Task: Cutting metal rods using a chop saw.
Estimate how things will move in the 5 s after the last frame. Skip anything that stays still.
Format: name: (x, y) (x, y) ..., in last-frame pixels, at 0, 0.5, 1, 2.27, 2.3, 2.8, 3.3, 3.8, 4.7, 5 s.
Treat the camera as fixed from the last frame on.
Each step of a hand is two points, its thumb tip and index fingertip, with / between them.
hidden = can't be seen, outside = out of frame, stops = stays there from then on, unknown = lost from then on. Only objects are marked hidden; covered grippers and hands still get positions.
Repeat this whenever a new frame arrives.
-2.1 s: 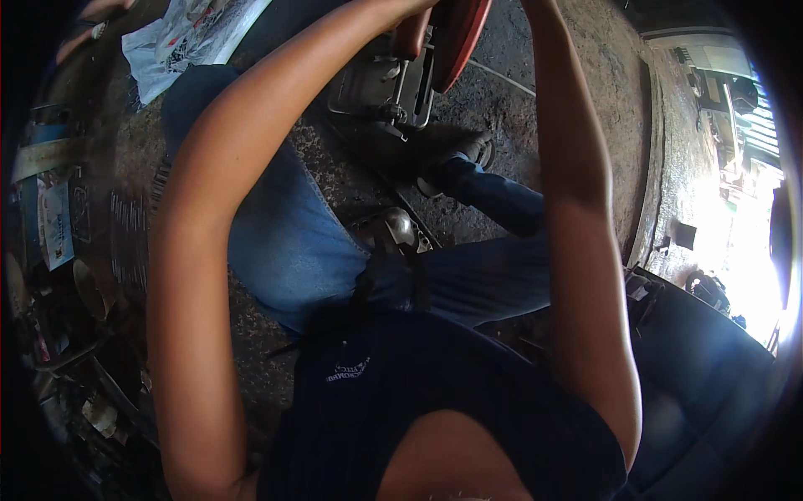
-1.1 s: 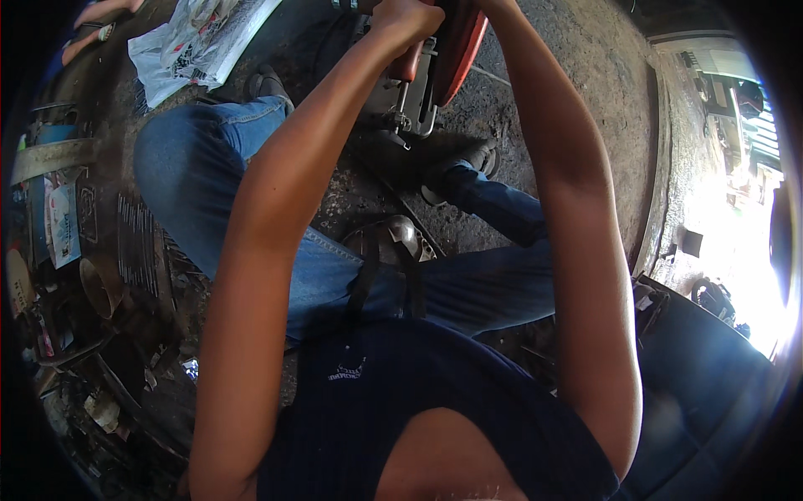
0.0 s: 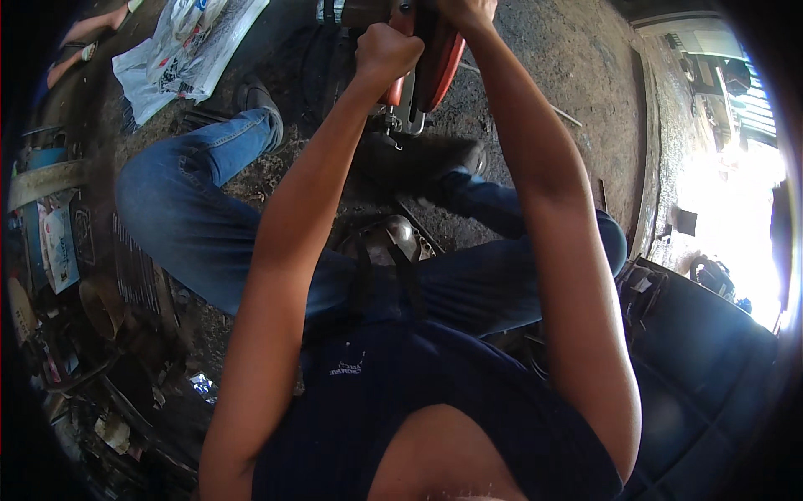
red chop saw: (424, 50) (419, 53) (414, 53) (415, 59) (416, 59) (414, 60) (413, 64) stops
left hand: (406, 42)/(399, 52) (405, 49)/(399, 56) (403, 53)/(398, 60) (401, 59)/(395, 65) (401, 59)/(395, 65) (400, 63)/(394, 69) (400, 65)/(394, 72) (401, 67)/(395, 76) (399, 68)/(393, 73) (403, 69)/(393, 68)
right hand: outside outside outside outside outside outside outside (441, 1)/outside (440, 2)/outside (441, 25)/(468, 2)

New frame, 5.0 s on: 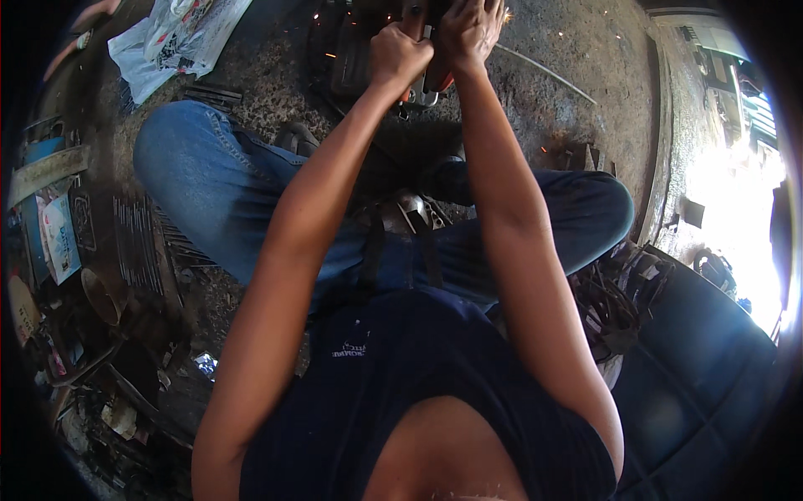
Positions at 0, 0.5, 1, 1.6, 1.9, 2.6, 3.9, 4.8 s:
left hand: (423, 38)/(411, 37) (427, 21)/(404, 33) (418, 30)/(403, 36) (422, 27)/(400, 36) (432, 25)/(407, 36) stops

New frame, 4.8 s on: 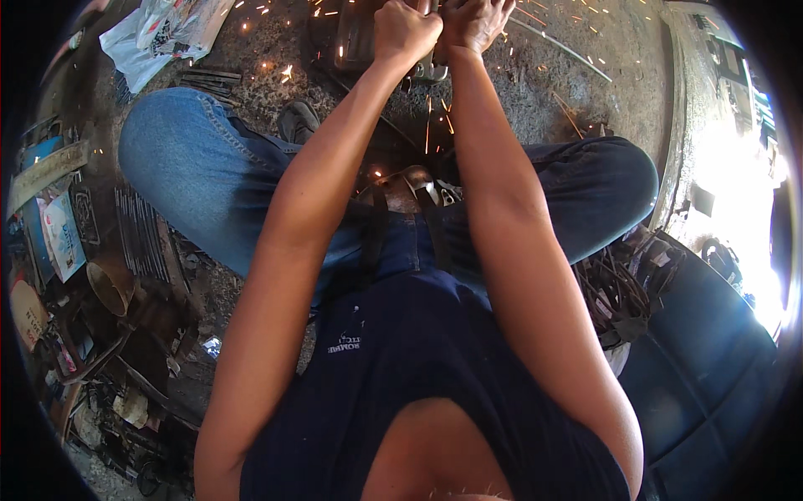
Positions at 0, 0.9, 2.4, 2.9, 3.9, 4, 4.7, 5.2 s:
left hand: outside/(414, 11) outside/(410, 8) (427, 4)/(407, 10) (427, 7)/(407, 11) (425, 9)/(405, 13) (426, 9)/(407, 11) (426, 14)/(406, 12) (418, 13)/(399, 12)

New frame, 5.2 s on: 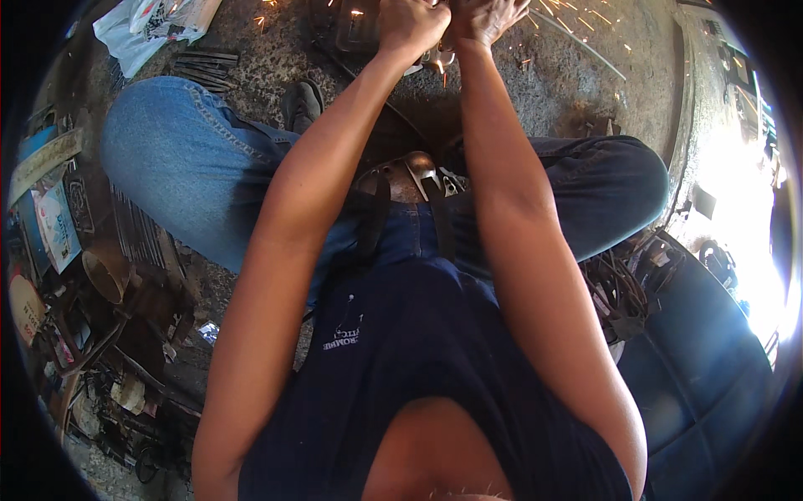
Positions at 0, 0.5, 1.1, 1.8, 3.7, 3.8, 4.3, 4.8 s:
red chop saw: (449, 13) (446, 18) (460, 15) outside outside stops
right hand: outside outside (468, 15)/outside outside (422, 68)/(420, 69) (425, 68)/(422, 69) (424, 74)/(417, 75) (434, 81)/(427, 75)

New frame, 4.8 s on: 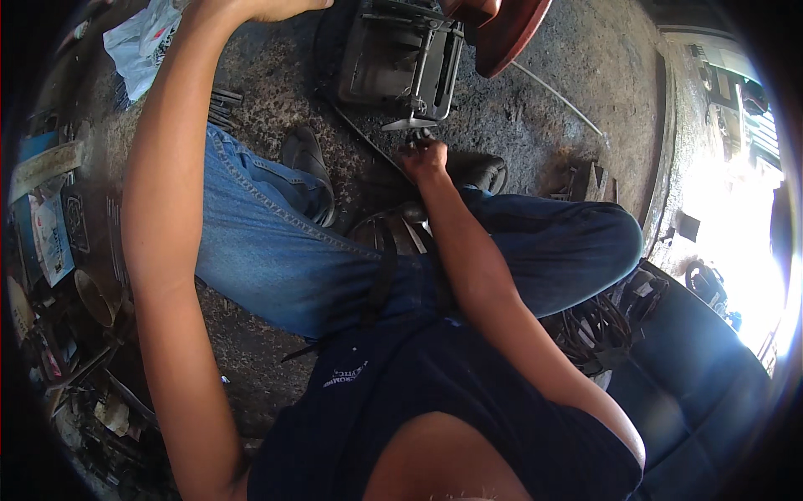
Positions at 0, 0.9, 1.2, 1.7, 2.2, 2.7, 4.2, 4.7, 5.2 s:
left hand: (325, 1)/outside (326, 6)/outside (316, 11)/outside outside outside (284, 6)/outside (287, 12)/outside stops
right hand: (425, 131)/(418, 125) (424, 126)/(412, 123) (433, 126)/(417, 125) (437, 114)/(434, 118) (392, 32)/(395, 34) (394, 36)/(399, 35) (385, 42)/(392, 35) (377, 37)/(385, 31) (396, 66)/(400, 63)

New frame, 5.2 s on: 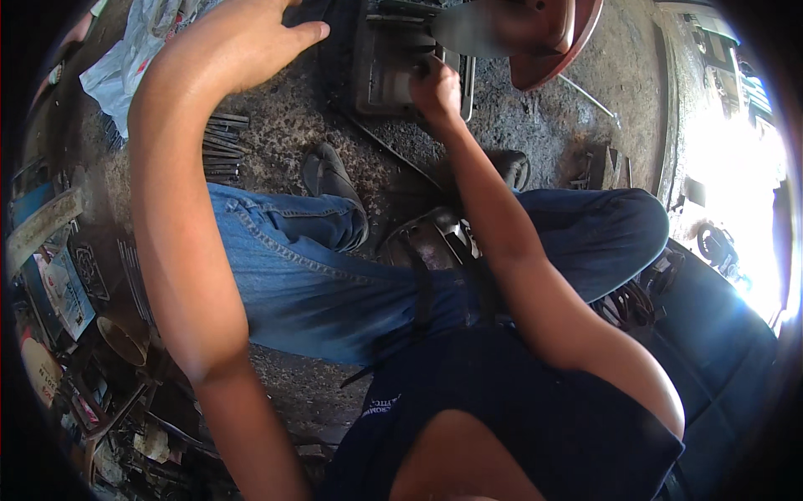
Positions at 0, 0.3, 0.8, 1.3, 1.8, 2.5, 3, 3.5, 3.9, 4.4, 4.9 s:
bunch of thin metal rods: (406, 11) (406, 11) (406, 11) (406, 11) (406, 11) (406, 11) (418, 8) (412, 6) (424, 7) (419, 10) (405, 10)
left hand: (308, 35)/(278, 2) (323, 23)/outside (310, 33)/outside (289, 37)/(263, 6) (316, 29)/outside (333, 26)/outside (321, 33)/outside (327, 31)/outside (337, 32)/outside (332, 38)/(296, 4) (332, 31)/outside
right hand: (417, 71)/(420, 67) (446, 129)/(471, 124) (425, 148)/(438, 152) (373, 115)/(374, 112) (400, 44)/(409, 36) (402, 35)/(408, 28) (407, 19)/(408, 13) (396, 24)/(408, 20) (408, 24)/(417, 22) (390, 34)/(397, 33) (396, 24)/(409, 15)

